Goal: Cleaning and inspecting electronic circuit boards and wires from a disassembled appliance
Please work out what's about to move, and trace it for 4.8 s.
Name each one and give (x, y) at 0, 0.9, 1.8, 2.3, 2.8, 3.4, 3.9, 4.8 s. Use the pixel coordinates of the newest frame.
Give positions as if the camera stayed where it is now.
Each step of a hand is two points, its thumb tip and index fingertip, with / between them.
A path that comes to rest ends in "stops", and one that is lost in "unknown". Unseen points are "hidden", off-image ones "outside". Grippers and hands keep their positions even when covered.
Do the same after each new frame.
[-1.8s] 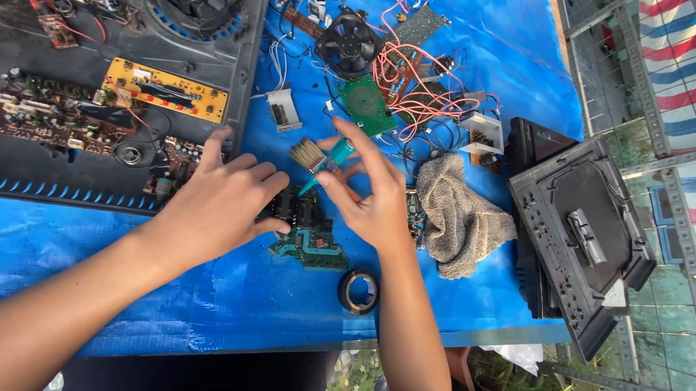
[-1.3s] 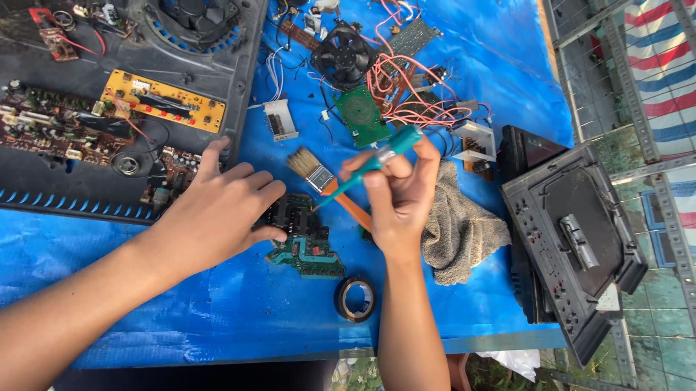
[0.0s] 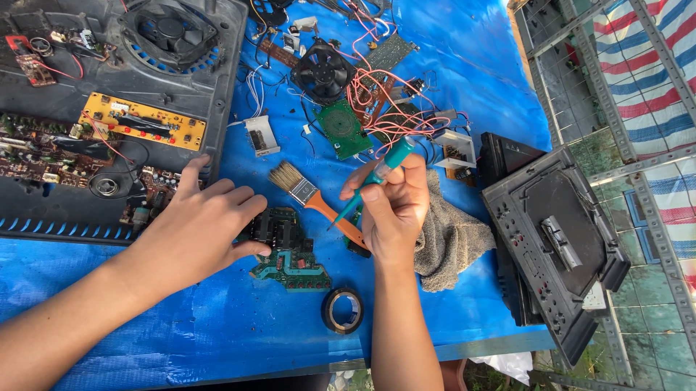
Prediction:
teal tester screwdriver: (375, 177) (385, 177) (380, 168) (386, 173) (379, 177) (354, 159) (357, 154) (375, 183)
green circuit board with black components: (285, 251) (285, 251) (285, 251) (285, 251) (285, 251) (285, 251) (290, 247) (280, 175)
left hand: (262, 251)/(253, 212) (263, 250)/(254, 211) (265, 247)/(256, 209) (264, 250)/(257, 206) (264, 248)/(256, 208) (267, 245)/(255, 204) (271, 243)/(252, 217) (251, 166)/(235, 131)
right hand: (368, 186)/(386, 165) (353, 188)/(381, 169) (401, 168)/(378, 146) (406, 173)/(388, 157) (400, 178)/(392, 164) (343, 166)/(359, 156) (345, 156)/(367, 137) (408, 157)/(399, 147)

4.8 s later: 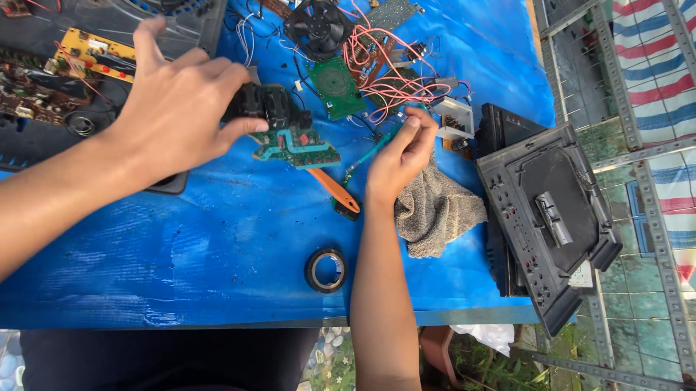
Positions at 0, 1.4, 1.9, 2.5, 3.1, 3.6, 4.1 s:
teal tester screwdriver: (378, 146) (358, 132) (329, 146) (309, 155) (307, 159) (305, 160) (304, 167)
green circuit board with black components: (283, 126) (303, 78) stops
paintbrush with orange handle: (323, 178) (296, 194) (289, 199) stops
left hand: (254, 117)/(238, 78) (266, 201)/(281, 169) (266, 210)/(260, 181) (265, 205)/(254, 181) (265, 202)/(257, 182) stops
right hand: (415, 120)/(406, 110) (365, 110)/(385, 112) (325, 139)/(361, 95) (291, 161)/(320, 125) (287, 173)/(292, 142) (285, 172)/(285, 151) (283, 182)/(294, 170)

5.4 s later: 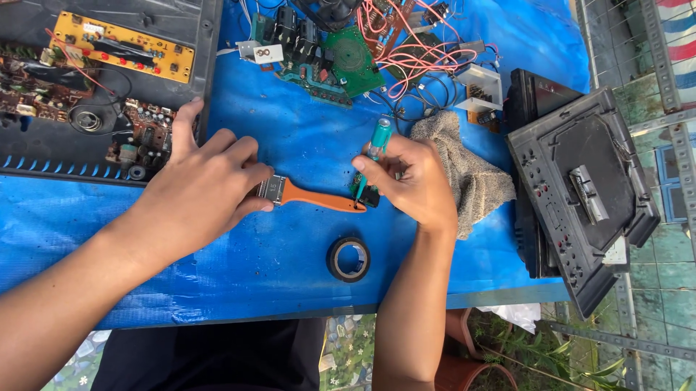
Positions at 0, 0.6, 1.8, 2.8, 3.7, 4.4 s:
teal tester screwdriver: (372, 155) (380, 173) (403, 224) (403, 231) (399, 210) (429, 185)
paintbrush with orange handle: (289, 192) (288, 193) (288, 184) (285, 187) (328, 182) (480, 176)
left hand: (267, 205)/(256, 178) (264, 203)/(258, 176) (268, 203)/(255, 176) (263, 204)/(268, 169) (291, 198)/(298, 186) (272, 164)/(285, 124)
right hand: (357, 165)/(364, 163) (362, 190)/(363, 178) (380, 213)/(386, 205) (393, 219)/(395, 215) (406, 215)/(385, 207) (430, 187)/(415, 176)

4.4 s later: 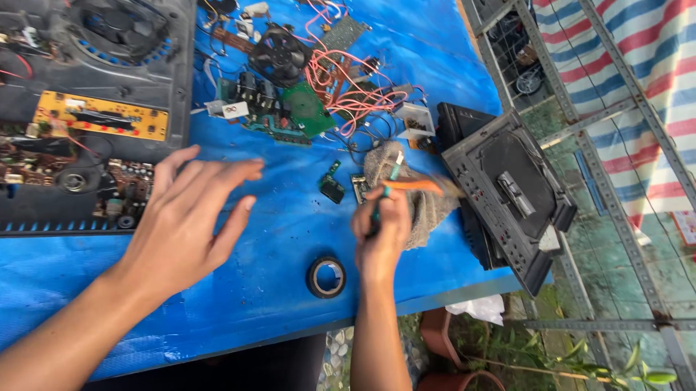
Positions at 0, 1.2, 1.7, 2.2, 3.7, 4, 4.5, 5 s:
teal tester screwdriver: (384, 199) (327, 217) (298, 211) stops
paintbrush with orange handle: (426, 186) (221, 199) (224, 206) (279, 177) (244, 184) stops
tangled pink wire: (356, 99) (356, 99) (356, 99) (356, 99) (356, 99) (348, 95) (411, 35) (408, 12)
left hand: (248, 200)/(255, 166) (237, 205)/(239, 179) (249, 208)/(234, 192) (245, 208)/(238, 193) (245, 233)/(231, 215) (245, 233)/(233, 213) stops
right hand: (385, 200)/(372, 194) (332, 226)/(318, 221) (315, 178)/(321, 165) (319, 162)/(312, 170) (372, 114)/(365, 84) (366, 102)/(360, 98) (464, 25)/(466, 14) outside

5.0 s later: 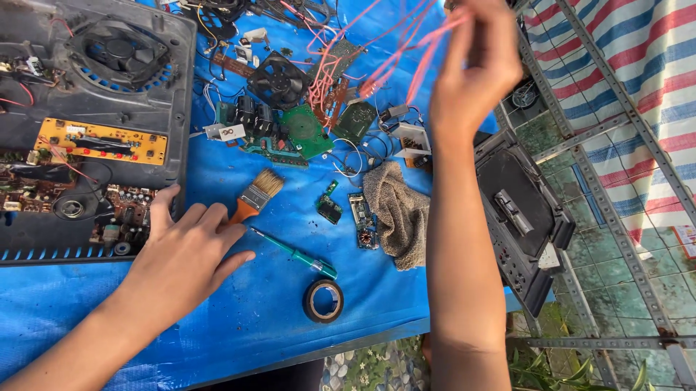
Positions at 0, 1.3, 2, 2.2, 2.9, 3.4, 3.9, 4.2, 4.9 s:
tangled pink wire: (408, 46) (326, 155) (302, 164) (293, 170) (274, 176) (309, 163) (344, 182) (417, 162) (370, 160)
left hand: (248, 253)/(237, 231) (260, 249)/(255, 218) (253, 228)/(257, 184) (245, 228)/(247, 208) (229, 206)/(226, 206) (210, 194)/(207, 191) (240, 220)/(238, 213) (251, 242)/(256, 191) (255, 241)/(263, 193)
right hand: (458, 16)/(454, 6) (348, 152)/(347, 153) (288, 209)/(269, 183) (287, 210)/(270, 180) (309, 196)/(316, 175) (380, 155)/(383, 154) (445, 163)/(435, 171) (491, 192)/(498, 183) (331, 164)/(325, 173)

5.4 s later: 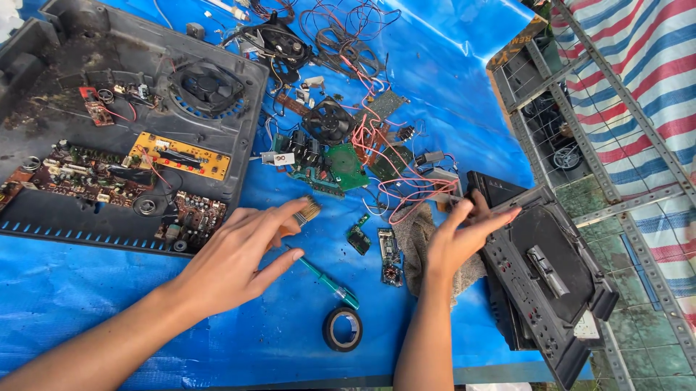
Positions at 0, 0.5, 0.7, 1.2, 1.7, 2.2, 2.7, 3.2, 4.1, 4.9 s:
tangled pink wire: (419, 191) (419, 191) (419, 191) (421, 192) (422, 194) (435, 197) (435, 197) (417, 201) (430, 200) (430, 200)
short white wire: (376, 200) (376, 200) (376, 200) (376, 200) (376, 200) (376, 200) (372, 201) (397, 204) (311, 212) (343, 199)
left hand: (296, 251)/(305, 201) (291, 248)/(297, 194) (288, 244)/(293, 192) (291, 243)/(295, 193) (292, 242)/(299, 199) (289, 245)/(298, 212) (291, 243)/(302, 220) (293, 244)/(305, 214) (271, 225)/(282, 214) (275, 235)/(290, 230)
right hand: (462, 200)/(515, 205) (502, 233)/(523, 226) (411, 189)/(426, 174) (429, 187)/(431, 192) (439, 196)/(443, 182) (383, 195)/(381, 174) (391, 193)/(390, 192) (447, 196)/(454, 198) (343, 212)/(338, 205) (367, 210)/(361, 208)

